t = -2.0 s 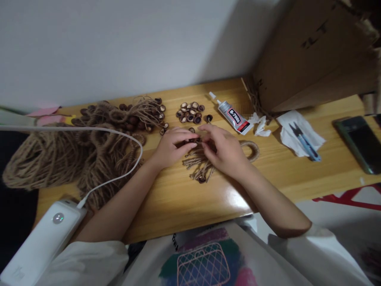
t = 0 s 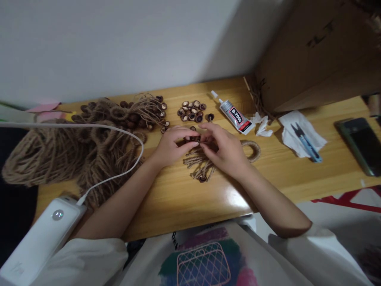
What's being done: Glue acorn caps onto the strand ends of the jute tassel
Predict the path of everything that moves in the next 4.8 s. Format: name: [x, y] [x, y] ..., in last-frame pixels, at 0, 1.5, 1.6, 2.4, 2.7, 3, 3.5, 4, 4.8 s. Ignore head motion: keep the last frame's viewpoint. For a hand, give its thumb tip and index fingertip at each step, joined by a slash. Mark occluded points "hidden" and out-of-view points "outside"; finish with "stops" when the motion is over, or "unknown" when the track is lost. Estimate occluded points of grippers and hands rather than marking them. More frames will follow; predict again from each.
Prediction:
dark brown acorn cap: [196, 139] [197, 140] [197, 140] [196, 140] [196, 139] [196, 138] [196, 138] [194, 136] [191, 132]
left hand: [198, 143]/[200, 136] [197, 143]/[199, 137] [197, 143]/[199, 137] [197, 143]/[199, 138] [196, 143]/[198, 137] [196, 143]/[198, 135] [196, 142]/[197, 135] [194, 140]/[196, 132] [193, 136]/[193, 129]
right hand: [205, 144]/[198, 129] [204, 145]/[199, 130] [204, 144]/[199, 128] [203, 143]/[201, 123] [204, 144]/[201, 126] [205, 143]/[203, 125] [206, 143]/[201, 126] [208, 143]/[206, 124] [218, 130]/[221, 117]

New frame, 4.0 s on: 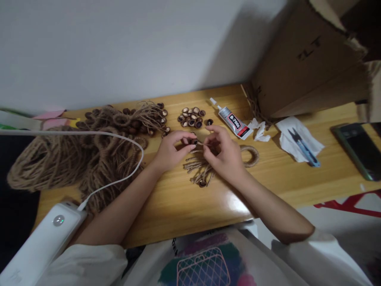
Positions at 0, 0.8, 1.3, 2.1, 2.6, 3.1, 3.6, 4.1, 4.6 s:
B-7000 glue tube: [234, 122] [234, 122] [234, 122] [234, 122] [234, 122] [234, 122] [234, 122] [234, 122] [245, 116]
jute tassel with loop: [204, 168] [207, 162] [207, 161] [207, 162] [207, 162] [207, 162] [209, 161] [223, 164] [227, 160]
dark brown acorn cap: [194, 141] [191, 138] [191, 138] [191, 137] [191, 137] [191, 138] [185, 131] [224, 149] [219, 145]
left hand: [193, 146]/[196, 138] [192, 142]/[193, 135] [192, 142]/[193, 135] [192, 142]/[193, 135] [192, 142]/[193, 135] [192, 142]/[194, 133] [186, 135]/[186, 127] [225, 155]/[228, 148] [220, 150]/[222, 141]
right hand: [207, 149]/[205, 130] [216, 136]/[219, 124] [217, 134]/[219, 124] [216, 135]/[219, 124] [215, 136]/[219, 125] [215, 136]/[219, 125] [214, 135]/[216, 124] [226, 133]/[221, 124] [240, 123]/[241, 115]

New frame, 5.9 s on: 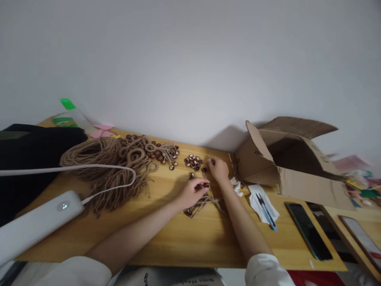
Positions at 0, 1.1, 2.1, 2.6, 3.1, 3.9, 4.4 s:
small white glue cap: hidden hidden [219, 156] [226, 151] [219, 152] [218, 161] [217, 162]
right hand: [210, 160]/[209, 162] [208, 161]/[207, 164] [217, 158]/[219, 157] [225, 152]/[227, 151] [215, 146]/[220, 151] [216, 158]/[217, 160] [215, 163]/[213, 160]

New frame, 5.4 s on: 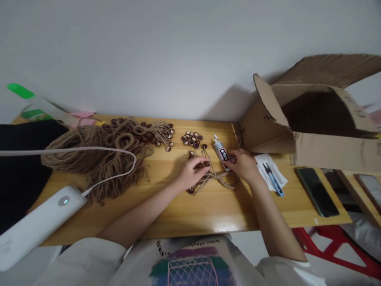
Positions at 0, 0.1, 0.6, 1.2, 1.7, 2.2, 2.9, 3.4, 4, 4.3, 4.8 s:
B-7000 glue tube: [222, 153] [222, 155] [237, 157] [235, 154] [226, 162] [233, 160] stops
right hand: [223, 162]/[227, 158] [223, 162]/[226, 159] [242, 161]/[242, 161] [236, 141]/[237, 150] [227, 150]/[219, 153] [237, 147]/[232, 152] [242, 150]/[238, 154] [240, 151]/[235, 154] stops

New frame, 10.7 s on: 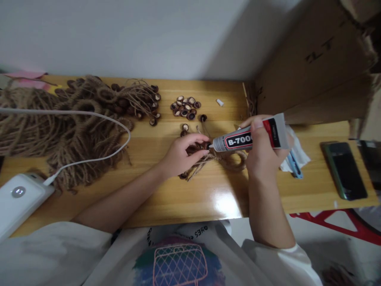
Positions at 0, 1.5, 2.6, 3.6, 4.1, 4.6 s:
B-7000 glue tube: [248, 138] [248, 138] [248, 139] [253, 137] [256, 132] [251, 130]
right hand: [257, 119]/[243, 129] [255, 120]/[244, 129] [258, 119]/[246, 129] [261, 120]/[252, 127] [270, 110]/[257, 122] [259, 110]/[255, 119]

